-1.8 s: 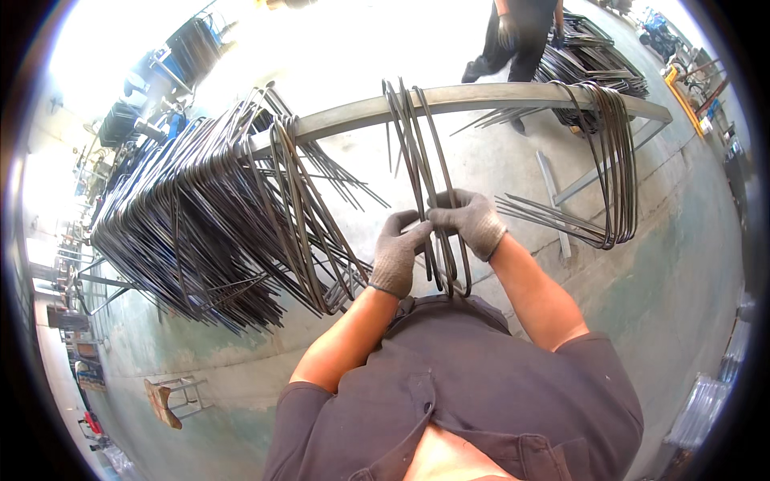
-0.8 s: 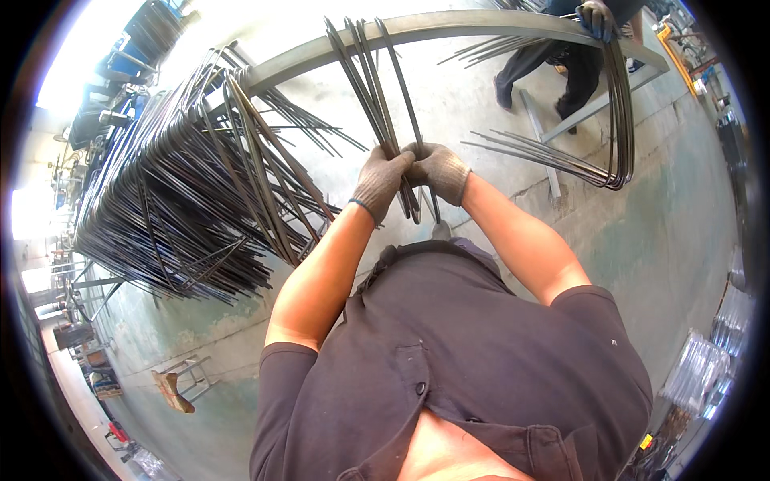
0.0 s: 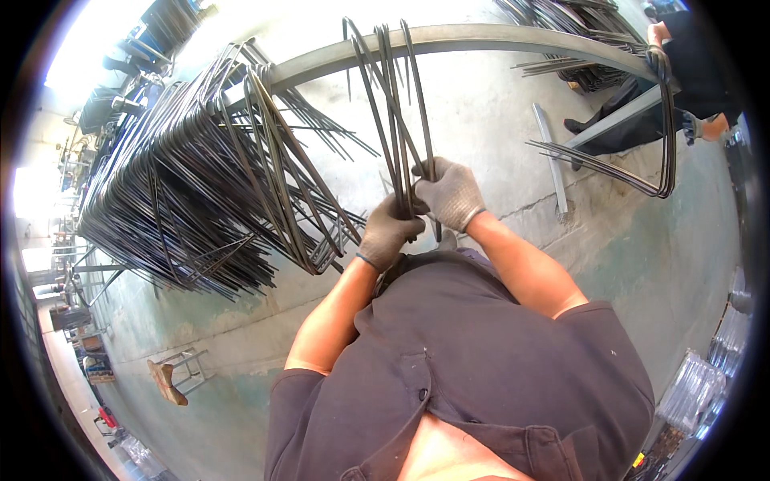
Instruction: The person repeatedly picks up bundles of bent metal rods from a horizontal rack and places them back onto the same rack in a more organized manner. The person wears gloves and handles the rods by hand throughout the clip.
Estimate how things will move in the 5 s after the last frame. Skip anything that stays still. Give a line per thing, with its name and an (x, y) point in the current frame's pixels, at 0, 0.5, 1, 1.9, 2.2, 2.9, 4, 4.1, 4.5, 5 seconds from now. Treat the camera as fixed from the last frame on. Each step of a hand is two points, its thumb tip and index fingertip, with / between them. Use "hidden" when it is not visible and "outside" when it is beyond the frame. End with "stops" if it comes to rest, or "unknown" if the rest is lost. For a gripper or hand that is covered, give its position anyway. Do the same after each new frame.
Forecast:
small bundle of bent metal rods: (401, 132) (402, 129) (433, 132) (455, 132) (458, 135) (452, 130) (440, 123) stops
bundle of dark bent metal rods: (286, 171) (286, 171) (286, 171) (286, 171) (286, 171) (286, 171) (296, 164) (296, 162) (309, 153) (302, 163)
left hand: (424, 220)/(419, 201) (414, 172)/(410, 161) (450, 170)/(445, 162) (469, 165)/(458, 167) (432, 136)/(427, 146) (456, 166)/(451, 174) (311, 195)/(297, 183) (313, 191)/(299, 178) (339, 193)/(321, 169) (340, 194)/(326, 175)
right hand: (416, 177)/(416, 174) (453, 130)/(448, 136) (453, 188)/(448, 181) (459, 201)/(465, 188) (462, 206)/(468, 196) (456, 192)/(455, 190) (316, 196)/(319, 195) (319, 190)/(320, 189) (346, 173)/(343, 173) outside

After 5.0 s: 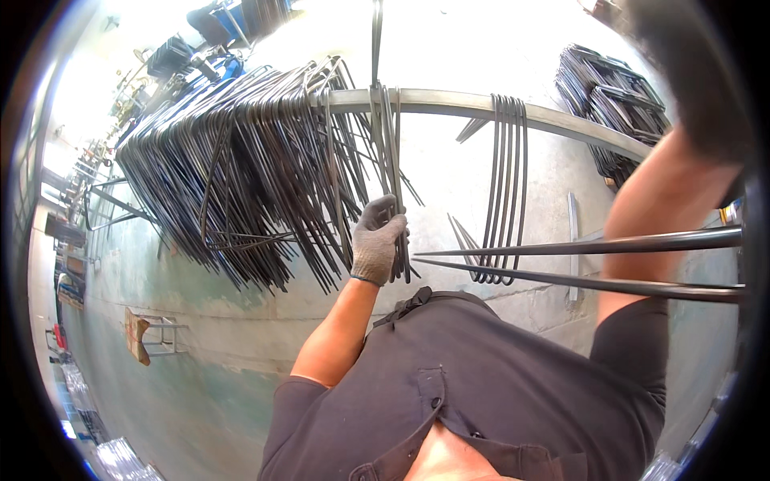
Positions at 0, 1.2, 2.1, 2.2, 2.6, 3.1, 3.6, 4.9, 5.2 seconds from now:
bundle of dark bent metal rods: (390, 178) (365, 182) (385, 178) (385, 178) (375, 182) (382, 181) (390, 177) (524, 179) (542, 173)
left hand: (404, 218)/(394, 199) (399, 222)/(392, 205) (393, 213)/(385, 199) (392, 214)/(383, 199) (374, 211)/(365, 196) (381, 232)/(375, 207) (398, 236)/(399, 224) (339, 221)/(338, 212) (337, 209)/(333, 200)
right hand: (607, 47)/(566, 39) (585, 21)/(573, 29) (394, 209)/(397, 192) (394, 210)/(394, 195) (375, 187)/(376, 188) (382, 206)/(386, 207) (382, 177)/(379, 184) (507, 187)/(503, 189) (509, 189)/(506, 190)

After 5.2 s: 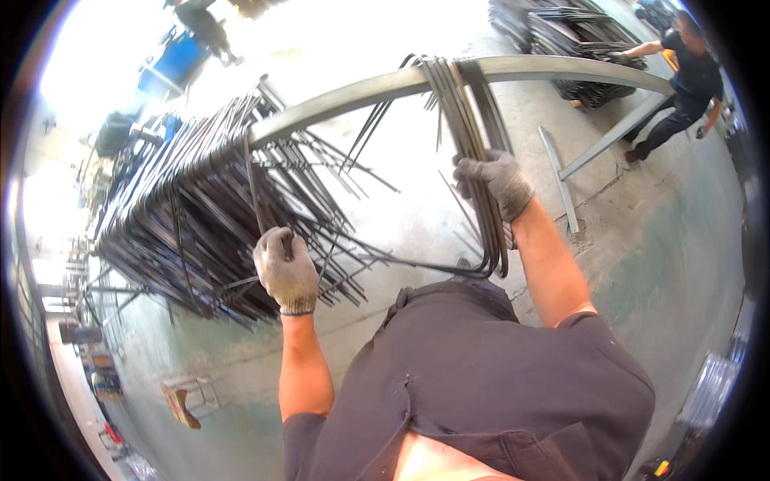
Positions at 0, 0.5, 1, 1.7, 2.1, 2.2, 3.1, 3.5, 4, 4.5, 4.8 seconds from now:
small bundle of bent metal rods: (496, 138) (492, 143) (506, 176) (628, 142) (634, 100) (639, 101) (640, 129) stops
bundle of dark bent metal rods: (472, 156) (475, 153) (503, 170) (626, 139) (630, 99) (635, 101) (621, 132) stops
bundle of bent steel rods: hidden hidden hidden hidden hidden hidden (278, 201) (262, 193) (296, 177) (301, 186) (299, 189)
left hand: (296, 241)/(289, 235) (363, 218)/(358, 208) (333, 213)/(328, 205) (285, 232)/(281, 228) (273, 232)/(266, 230) (277, 233)/(270, 232) (271, 281)/(270, 278) (263, 299)/(265, 296) (230, 186)/(260, 182) (316, 225)/(315, 220) (326, 267)/(322, 250)
right hand: (461, 162)/(460, 163) (459, 176)/(473, 159) (469, 94)/(439, 66) (603, 88)/(588, 63) (629, 92)/(608, 65) (633, 96)/(615, 65) (254, 158)/(252, 164) (261, 199)/(251, 207) (334, 253)/(326, 238) (376, 252)/(354, 232) (310, 197)/(310, 183)

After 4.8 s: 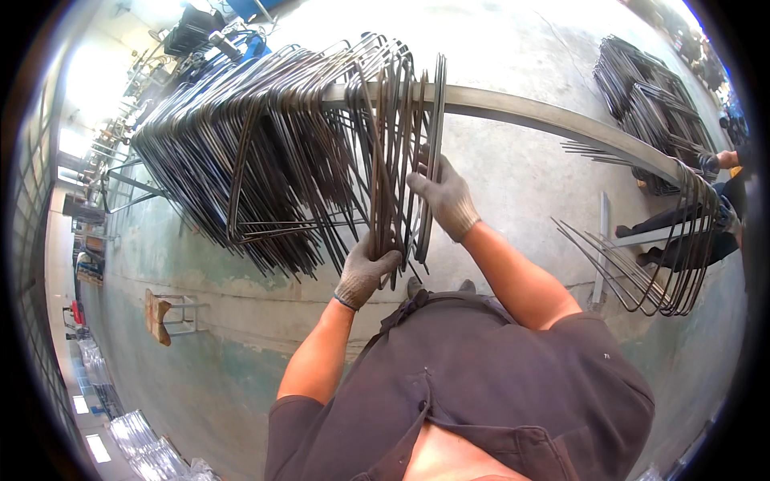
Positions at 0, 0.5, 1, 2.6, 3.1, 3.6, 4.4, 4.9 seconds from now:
bundle of bent steel rods: (399, 168) (385, 158) (372, 169) (384, 178) (413, 161) (536, 187) (580, 215) (565, 199)
single bent metal rod: hidden hidden hidden outside hidden hidden (588, 228) (633, 224)
left hand: (397, 256)/(395, 236) (370, 205)/(356, 183) (345, 255)/(335, 223) unknown
right hand: (412, 182)/(413, 166) (382, 189)/(369, 182) (374, 196)/(362, 182) (378, 138)/(374, 143) (431, 80)/(423, 82) (553, 151)/(543, 140) (577, 229)/(570, 225) (583, 241)/(578, 236)

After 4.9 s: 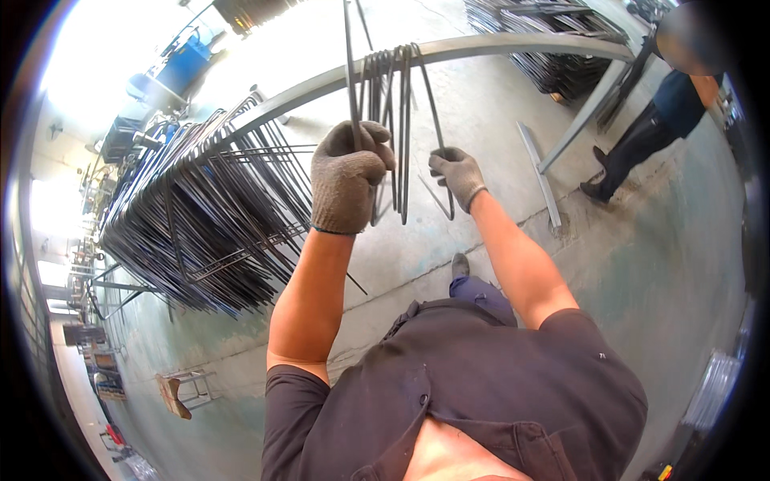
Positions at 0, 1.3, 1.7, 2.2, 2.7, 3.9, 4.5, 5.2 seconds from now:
bundle of bent steel rods: (391, 132) (431, 130) (429, 133) (450, 128) (444, 122) (494, 113) (504, 114) (531, 114)
single bent metal rod: (354, 102) (398, 122) hidden hidden hidden hidden hidden hidden
thin bundle of bent metal rods: hidden (356, 119) (356, 119) (367, 126) (364, 99) stops
left hand: (378, 173)/(372, 153) (404, 186)/(407, 181) (394, 115)/(394, 112) (390, 90)/(387, 91) (421, 91)/(420, 93) (443, 108)/(440, 104) (470, 124)/(467, 122) (437, 136)/(435, 135)
right hand: (428, 158)/(430, 157) (418, 121)/(418, 129) (415, 123)/(417, 127) (437, 119)/(439, 126) (429, 132)/(430, 127) (478, 129)/(481, 127) (494, 142)/(494, 149) (527, 151)/(526, 158)

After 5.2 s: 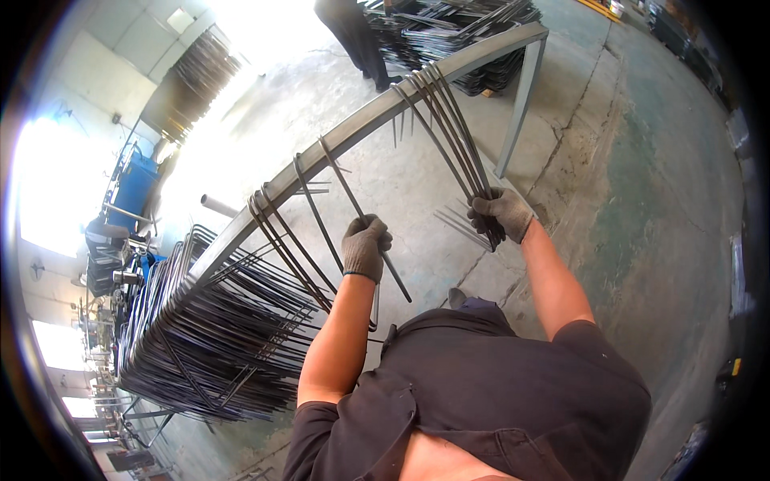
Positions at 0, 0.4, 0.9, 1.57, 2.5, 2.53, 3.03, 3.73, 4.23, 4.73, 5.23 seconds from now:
bundle of bent steel rods: (463, 156) (467, 154) (463, 138) stops
thin bundle of bent metal rods: (295, 253) (295, 253) (295, 253) (315, 266) (393, 194) (398, 191) (355, 202) (196, 279) stops
thick bundle of bent metal rods: hidden hidden hidden hidden hidden hidden hidden (227, 309) (205, 323) (198, 316) (204, 305)
left hand: (379, 220)/(377, 217) (382, 224)/(381, 223) (379, 242)/(372, 235) (328, 252)/(327, 248) (417, 195)/(411, 190) (421, 193)/(414, 188) (410, 224)/(408, 221) (240, 340)/(240, 337) (215, 352)/(215, 349) (184, 333)/(193, 329) (216, 321)/(222, 314)
right hand: (472, 199)/(474, 203) (492, 198)/(487, 203) (473, 200)/(482, 190) (338, 264)/(336, 244) (443, 237)/(446, 226) (449, 233)/(452, 220) (459, 247)/(466, 224) (220, 295)/(218, 289) (201, 325)/(200, 324) (222, 353)/(220, 350) (250, 340)/(247, 333)

